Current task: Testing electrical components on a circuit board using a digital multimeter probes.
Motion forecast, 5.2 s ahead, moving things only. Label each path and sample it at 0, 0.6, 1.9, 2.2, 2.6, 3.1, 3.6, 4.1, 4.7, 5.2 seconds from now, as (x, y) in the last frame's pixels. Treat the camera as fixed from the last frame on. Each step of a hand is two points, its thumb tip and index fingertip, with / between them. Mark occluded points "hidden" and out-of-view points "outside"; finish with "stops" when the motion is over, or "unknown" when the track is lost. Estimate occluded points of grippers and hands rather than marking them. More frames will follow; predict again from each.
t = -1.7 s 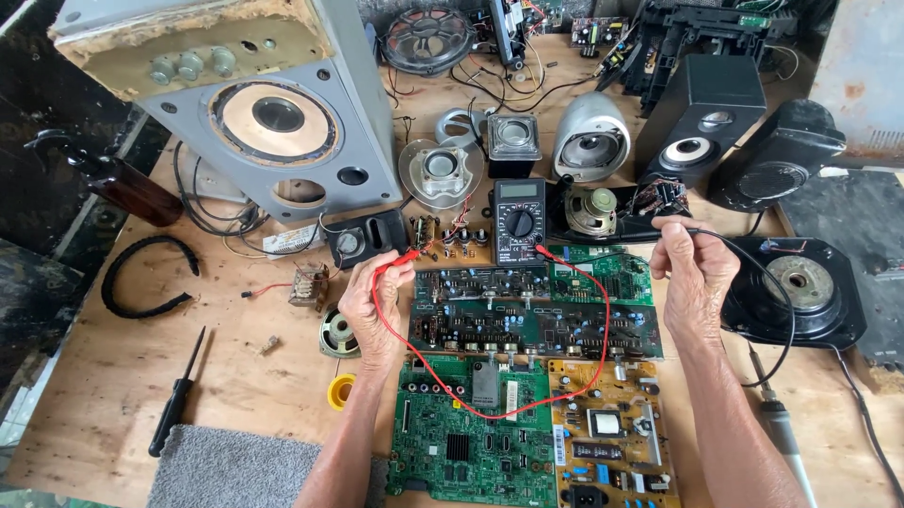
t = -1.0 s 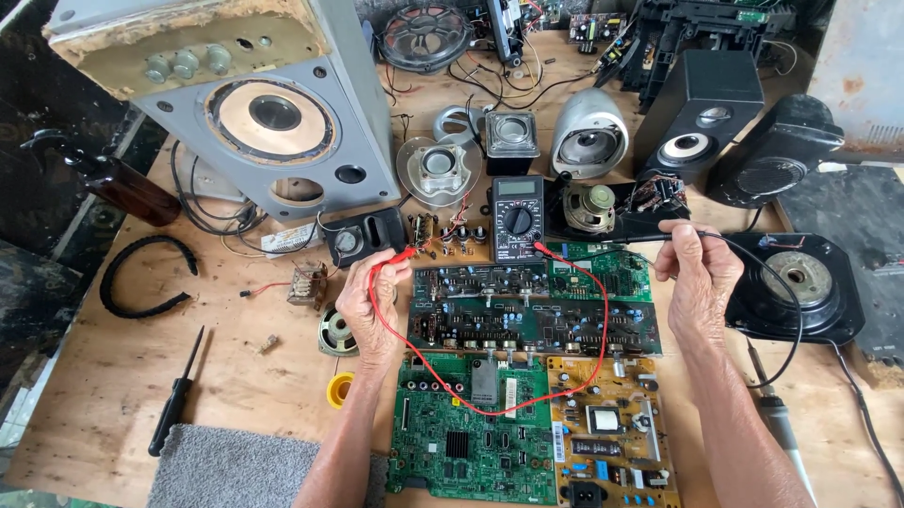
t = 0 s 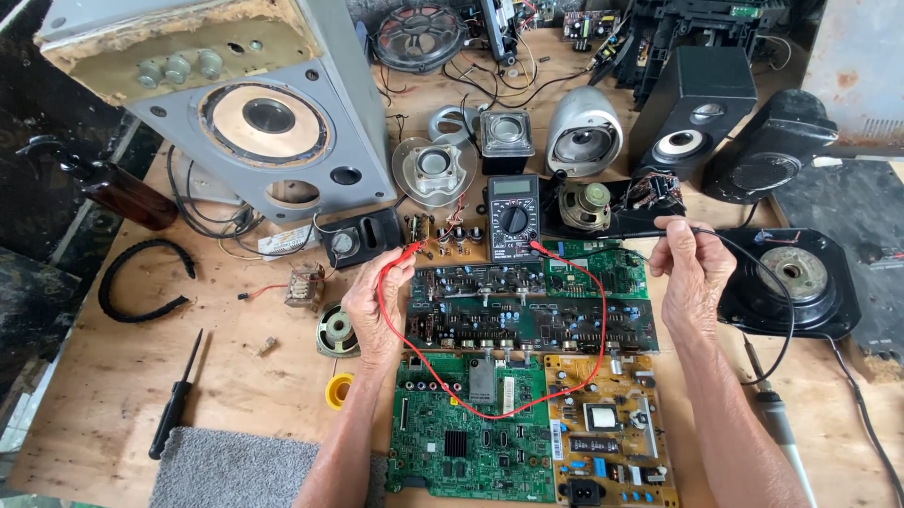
black multimeter probe: (674, 231) (677, 233) (687, 227) (658, 231) (651, 231) stops
right hand: (677, 221)/(659, 220) (681, 221)/(663, 221) (684, 224)/(675, 215) (656, 229)/(651, 218) (652, 233)/(646, 223) (647, 233)/(641, 223) stops

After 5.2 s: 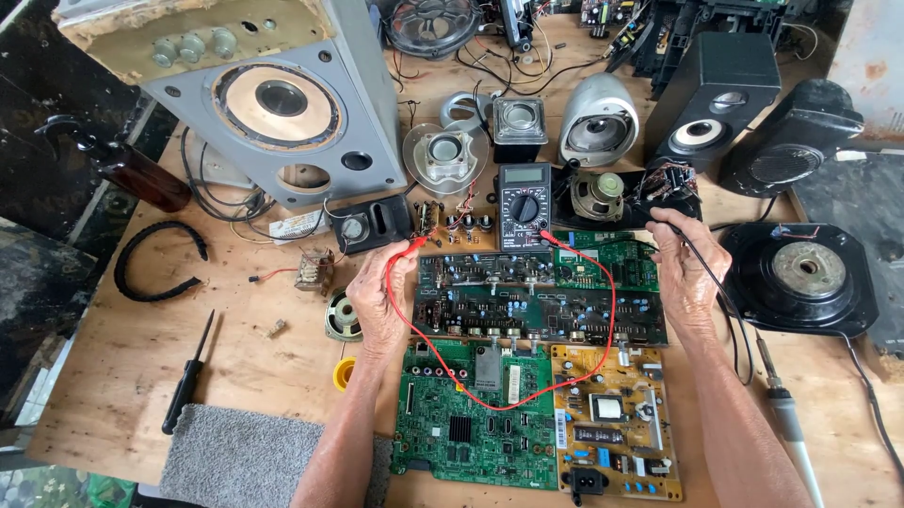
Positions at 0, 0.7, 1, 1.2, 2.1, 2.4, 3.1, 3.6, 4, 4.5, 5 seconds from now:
black multimeter probe: (661, 220) (671, 223) (664, 223) (664, 223) (663, 226) (664, 226) (721, 189) (712, 186) stops
right hand: (658, 219)/(654, 209) (670, 222)/(662, 210) (663, 225)/(656, 213) (664, 224)/(657, 213) (661, 224)/(653, 214) (660, 223)/(653, 214) (739, 190)/(732, 183) (730, 185)/(722, 180) (725, 189)/(717, 184) (729, 187)/(719, 184) (733, 187)/(720, 184)

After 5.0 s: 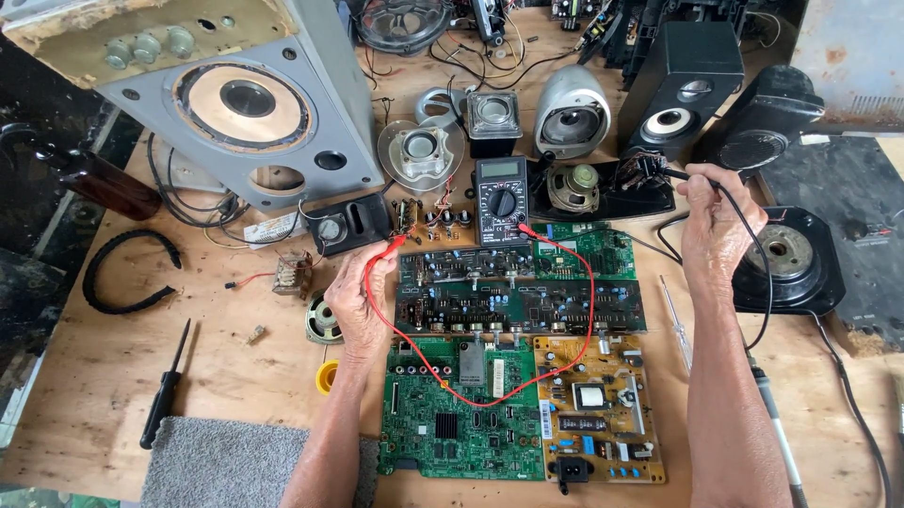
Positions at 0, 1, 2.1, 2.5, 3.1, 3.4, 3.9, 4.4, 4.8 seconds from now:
left hand: (390, 258)/(385, 245) (373, 260)/(377, 248) stops
right hand: (700, 171)/(688, 168) (703, 173)/(691, 171) (706, 174)/(693, 171) (706, 176)/(695, 173) (712, 174)/(702, 171) (704, 169)/(696, 162) (688, 174)/(682, 165) (684, 175)/(678, 166) (674, 176)/(669, 168)

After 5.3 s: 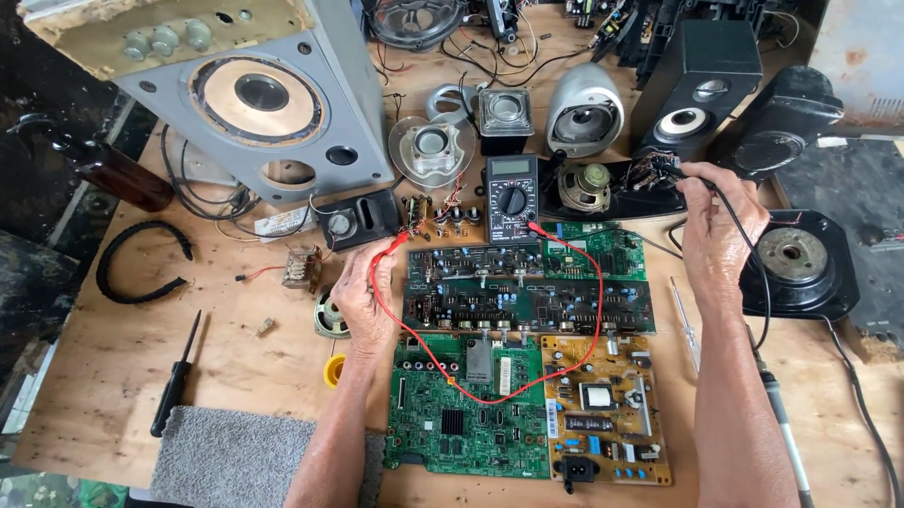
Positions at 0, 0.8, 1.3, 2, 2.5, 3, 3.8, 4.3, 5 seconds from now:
red multimeter probe: (397, 243) (398, 242) (400, 241) (401, 240) (403, 239) (409, 241) stops
black multimeter probe: (675, 172) (675, 171) (676, 170) (676, 170) (687, 168) (686, 168) (691, 169) stops
left hand: (389, 253)/(388, 242) (393, 254)/(390, 241) (394, 256)/(392, 242) (395, 255)/(392, 242) (396, 257)/(391, 244) (403, 258)/(399, 247) (409, 260)/(411, 252) stops
right hand: (690, 176)/(682, 169) (693, 175)/(683, 169) (692, 175)/(682, 170) (694, 174)/(685, 169) (705, 175)/(695, 167) (706, 176)/(695, 167) (707, 173)/(703, 165) stops

